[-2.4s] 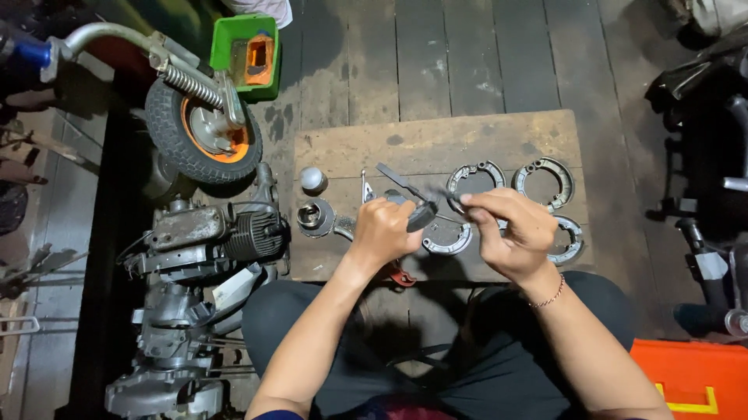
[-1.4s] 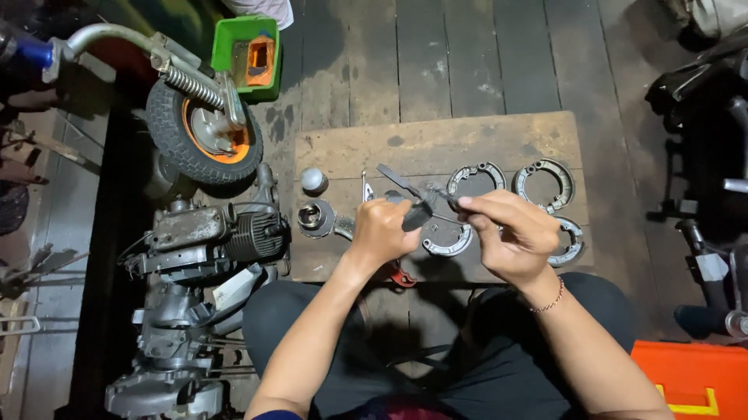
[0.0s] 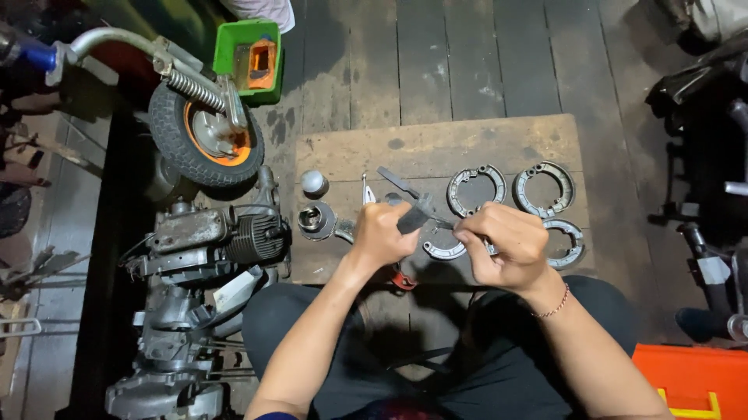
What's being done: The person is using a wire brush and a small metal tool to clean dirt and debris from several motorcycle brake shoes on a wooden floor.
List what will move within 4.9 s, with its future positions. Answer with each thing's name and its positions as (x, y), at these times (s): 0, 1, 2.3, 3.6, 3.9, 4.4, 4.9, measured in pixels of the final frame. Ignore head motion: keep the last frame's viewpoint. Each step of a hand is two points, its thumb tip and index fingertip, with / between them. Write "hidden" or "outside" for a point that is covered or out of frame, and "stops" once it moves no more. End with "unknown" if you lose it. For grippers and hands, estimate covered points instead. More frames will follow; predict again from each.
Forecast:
curved metal brake shoe: (410, 219) (412, 220) (418, 228) (423, 239) (425, 242) (416, 242) (413, 241)
small black-handled wire brush: (453, 226) (455, 226) (455, 227) (492, 191) (496, 187) (510, 181) (503, 189)
left hand: (416, 218)/(401, 230) (416, 220)/(403, 232) (423, 227)/(406, 235) (436, 238)/(412, 253) (442, 241)/(414, 256) (434, 229)/(406, 253) (430, 234)/(413, 247)
right hand: (459, 225)/(455, 235) (461, 225)/(457, 235) (459, 226)/(453, 234) (500, 179)/(485, 192) (507, 173)/(490, 187) (532, 167)/(512, 177) (520, 175)/(510, 186)

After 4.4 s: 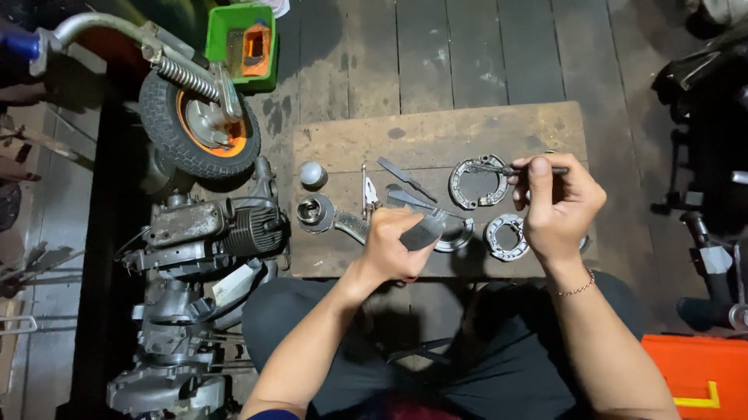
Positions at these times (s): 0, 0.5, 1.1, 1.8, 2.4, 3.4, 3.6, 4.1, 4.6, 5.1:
curved metal brake shoe: (418, 236) (415, 234) (418, 236) (414, 228) (414, 231) (407, 230) (399, 224) (398, 235) stops
small black-handled wire brush: (517, 171) (509, 179) (503, 186) (478, 208) (515, 209) (468, 235) (478, 222) (490, 213) (488, 217) (456, 255)
left hand: (437, 222)/(408, 247) (433, 226)/(416, 240) (433, 231)/(420, 242) (432, 217)/(409, 239) (427, 216)/(412, 232) (417, 215)/(402, 222) (408, 210)/(398, 212) stops
right hand: (541, 156)/(519, 166) (528, 165)/(516, 177) (519, 171)/(509, 182) (495, 220)/(487, 212) (544, 198)/(517, 205) (484, 230)/(471, 235) (505, 227)/(485, 230) (502, 204)/(495, 212) (501, 209)/(493, 214) (476, 257)/(460, 259)

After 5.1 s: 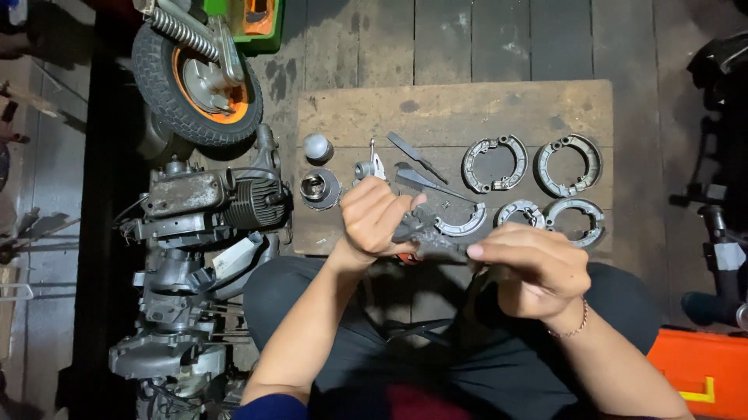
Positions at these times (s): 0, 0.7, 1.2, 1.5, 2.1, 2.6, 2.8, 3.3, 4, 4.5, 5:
curved metal brake shoe: (406, 229) (407, 222) (412, 217) (409, 217) (432, 206) (432, 206) (435, 207) (445, 211) (418, 229) (415, 233) (399, 208)
small black-handled wire brush: (470, 251) (486, 264) (468, 246) (489, 248) (499, 218) (496, 212) (480, 225) (483, 229) (544, 182) (534, 187) (530, 190)
left hand: (421, 204)/(410, 204) (422, 216)/(409, 199) (427, 211)/(406, 198) (418, 199)/(405, 199) (442, 193)/(417, 203) (435, 192)/(417, 202) (440, 191)/(421, 203) (447, 210)/(426, 209) (438, 213)/(428, 213) (438, 215)/(425, 212) (422, 191)/(410, 214)
right hand: (492, 254)/(474, 254) (515, 286)/(495, 267) (490, 249)/(468, 255) (511, 258)/(494, 256) (536, 215)/(512, 220) (513, 201)/(502, 221) (486, 214)/(480, 231) (487, 215)/(484, 228) (588, 174)/(559, 175) (571, 177)/(546, 180) (566, 179)/(540, 184)

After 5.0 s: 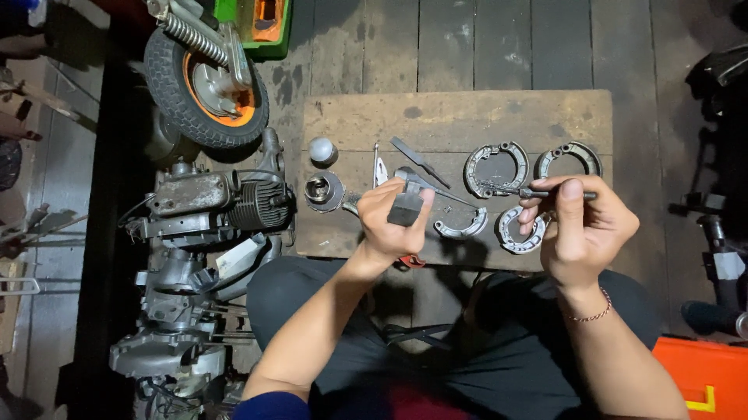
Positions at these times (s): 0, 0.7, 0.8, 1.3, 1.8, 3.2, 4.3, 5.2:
curved metal brake shoe: (404, 208) (394, 181) (394, 181) (412, 192) (414, 192) (381, 166) (452, 195) (438, 201)
small black-handled wire brush: (532, 192) (530, 194) (530, 194) (481, 211) (489, 195) (523, 163) (507, 159) (538, 169)
left hand: (427, 191)/(415, 214) (413, 186)/(402, 212) (413, 185)/(402, 212) (436, 205)/(422, 233) (440, 201)/(426, 231) (399, 165)/(403, 189) (442, 164)/(455, 174) (457, 202)/(448, 208)
right hand: (567, 181)/(542, 186) (565, 183)/(541, 188) (565, 182)/(541, 189) (503, 233)/(492, 216) (493, 200)/(489, 197) (534, 153)/(513, 157) (484, 186)/(504, 148) (558, 165)/(536, 157)

